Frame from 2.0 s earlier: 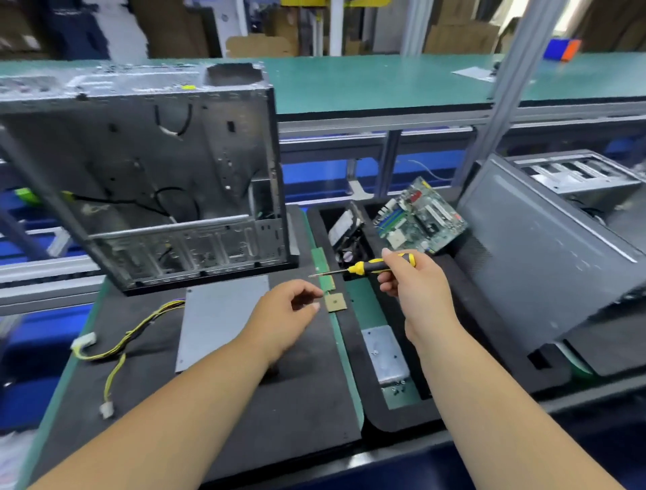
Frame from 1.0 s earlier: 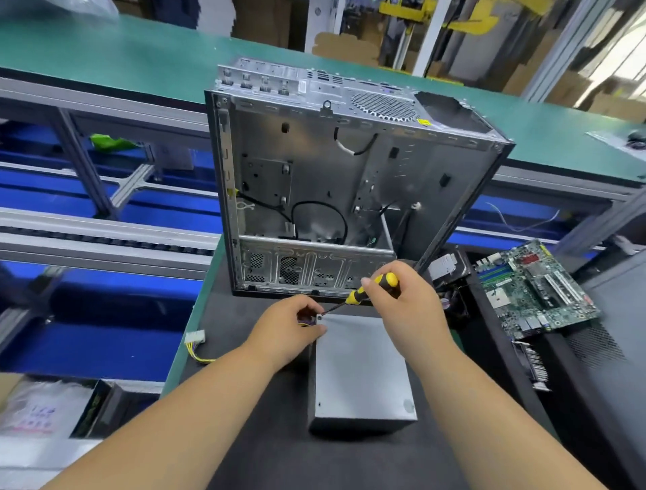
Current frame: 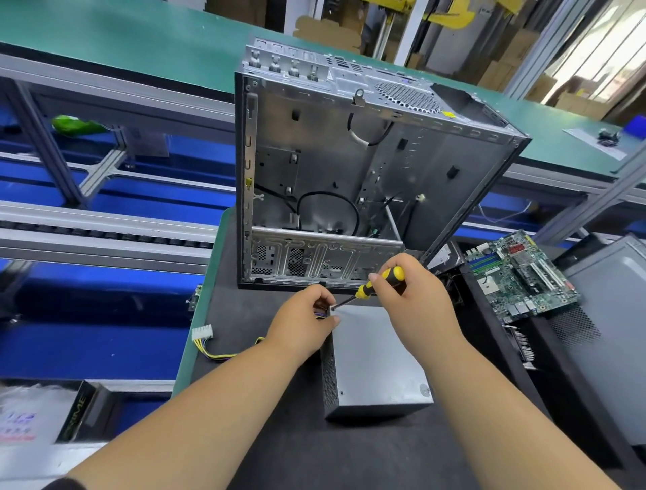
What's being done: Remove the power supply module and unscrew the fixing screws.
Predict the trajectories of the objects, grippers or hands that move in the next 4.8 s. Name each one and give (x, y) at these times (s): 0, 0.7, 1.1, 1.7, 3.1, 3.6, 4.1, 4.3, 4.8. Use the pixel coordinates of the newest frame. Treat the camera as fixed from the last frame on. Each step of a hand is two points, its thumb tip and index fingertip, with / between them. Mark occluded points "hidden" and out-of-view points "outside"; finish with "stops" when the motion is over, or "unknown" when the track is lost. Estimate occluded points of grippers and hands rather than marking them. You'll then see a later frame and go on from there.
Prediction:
yellow and black screwdriver: (366, 290) (351, 288) (356, 290) (361, 287) (360, 280) stops
right hand: (373, 274)/(383, 283) (340, 264)/(355, 273) (346, 266)/(362, 274) (346, 259)/(364, 264) (360, 262)/(363, 261) (357, 262)/(364, 259) (348, 254)/(363, 255) (353, 259)/(357, 251) (357, 261)/(359, 253)

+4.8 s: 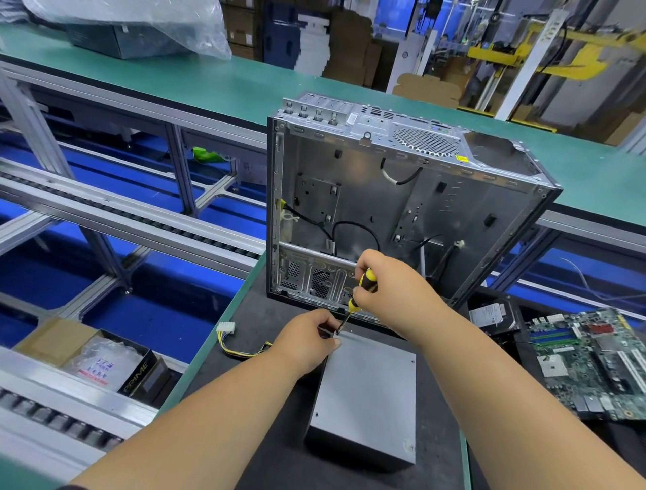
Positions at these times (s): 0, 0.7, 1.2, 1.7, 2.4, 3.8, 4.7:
yellow and black screwdriver: (354, 304) (355, 301) (356, 300) (354, 301) (356, 303) (621, 446) outside
left hand: (339, 339)/(340, 332) (340, 333)/(339, 329) (343, 335)/(341, 333) (344, 336)/(342, 332) (344, 337)/(340, 334) (532, 478)/(538, 483) (525, 477)/(537, 481)
right hand: (357, 287)/(359, 280) (360, 291)/(360, 280) (354, 282)/(363, 275) (349, 274)/(363, 281) (363, 296)/(363, 282) (610, 466)/(608, 452) outside

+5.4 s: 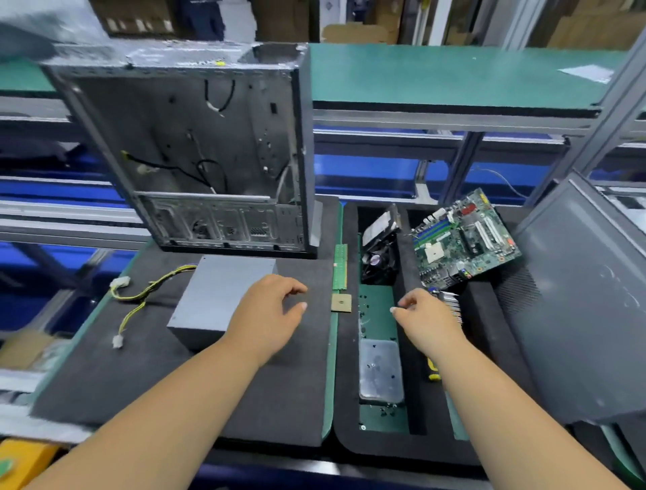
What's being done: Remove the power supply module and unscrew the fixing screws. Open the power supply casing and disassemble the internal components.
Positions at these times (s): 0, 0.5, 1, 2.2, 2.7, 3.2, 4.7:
gray metal power supply with yellow wires: (217, 300) (232, 301) (233, 300) (219, 310) (218, 308) (218, 310) (206, 313)
left hand: (302, 303)/(306, 290) (201, 308)/(170, 297) (199, 300)/(198, 298) (197, 288)/(200, 306) (195, 287)/(200, 301) (193, 288)/(197, 303) (200, 280)/(184, 297)
right hand: (391, 307)/(400, 306) (291, 282)/(296, 284) (252, 278)/(273, 264) (230, 283)/(236, 302) (229, 284)/(236, 302) (231, 288)/(235, 302) (200, 308)/(221, 313)

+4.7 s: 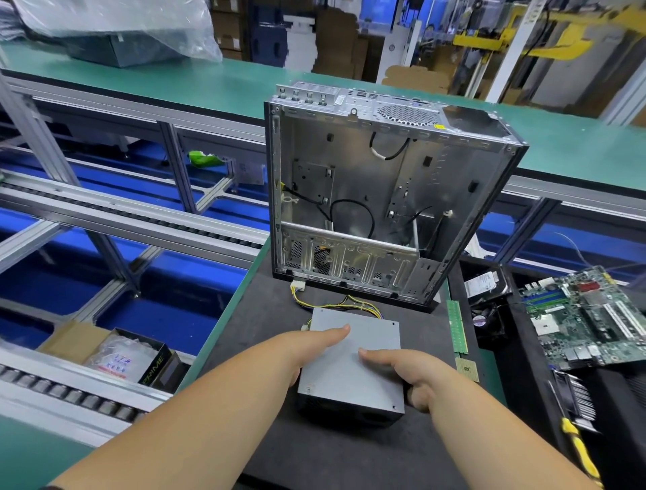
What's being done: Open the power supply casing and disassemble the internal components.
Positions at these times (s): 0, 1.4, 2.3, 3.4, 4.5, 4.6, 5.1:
left hand: (351, 330)/(331, 345) (319, 322)/(318, 340) (342, 330)/(332, 342) (342, 308)/(326, 333) (302, 347)/(309, 348) (309, 392)/(301, 343) (303, 412)/(313, 321)
right hand: (351, 362)/(356, 365) (380, 328)/(390, 356) (355, 347)/(360, 361) (359, 334)/(361, 350) (321, 392)/(348, 306) (309, 409)/(320, 309) (311, 398)/(295, 306)

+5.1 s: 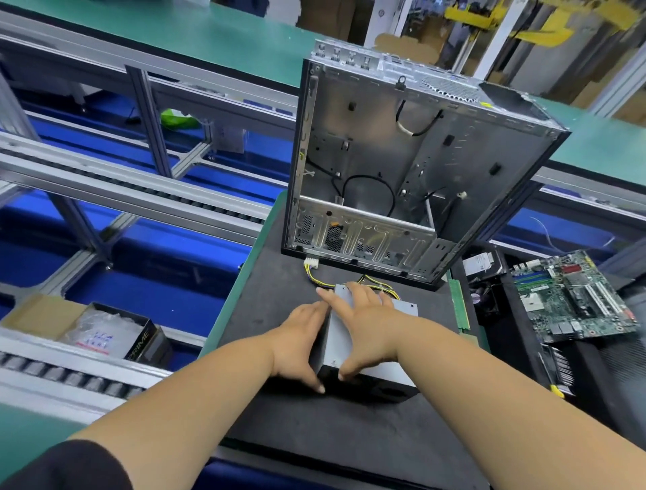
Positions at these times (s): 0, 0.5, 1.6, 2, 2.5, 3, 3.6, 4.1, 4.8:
gray metal power supply with yellow wires: (367, 343) (373, 334) (382, 333) (379, 335) (380, 334) (384, 333) (384, 334) (333, 322) (408, 351)
left hand: (328, 389)/(331, 300) (341, 373)/(342, 275) (366, 281)/(368, 266) (376, 290)/(379, 275) (376, 289)/(378, 277) (375, 288)/(381, 276) (386, 289)/(378, 270) (302, 280)/(313, 274) (379, 302)/(394, 331)
right hand: (339, 376)/(318, 285) (358, 357)/(338, 268) (386, 282)/(394, 261) (379, 289)/(392, 263) (381, 289)/(393, 265) (388, 292)/(401, 266) (382, 289)/(398, 262) (387, 310)/(384, 326) (422, 311)/(412, 318)

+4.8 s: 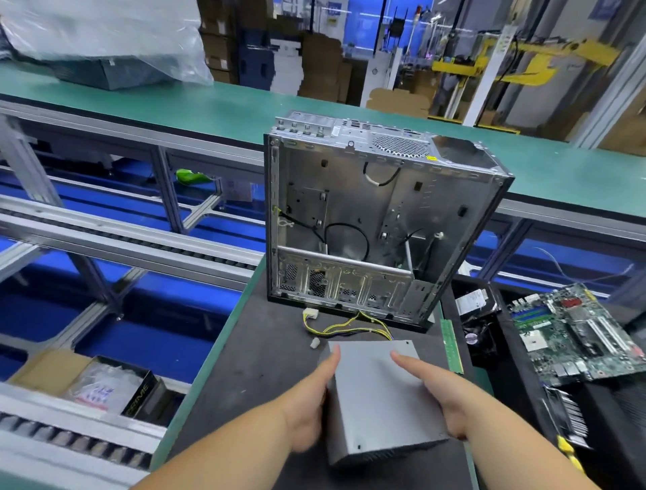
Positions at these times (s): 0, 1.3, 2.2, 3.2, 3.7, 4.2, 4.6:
gray metal power supply with yellow wires: (382, 400) (359, 394) (306, 370) (308, 380) stops
left hand: (347, 348)/(369, 378) (335, 363)/(334, 376) (306, 323)/(287, 292) (338, 324)/(322, 301) (336, 322)/(321, 299) (326, 321)/(320, 298) (326, 321)/(321, 298)
right hand: (389, 356)/(390, 363) (380, 356)/(373, 381) (322, 336)/(332, 311) (334, 332)/(332, 320) (333, 330)/(329, 314) stops

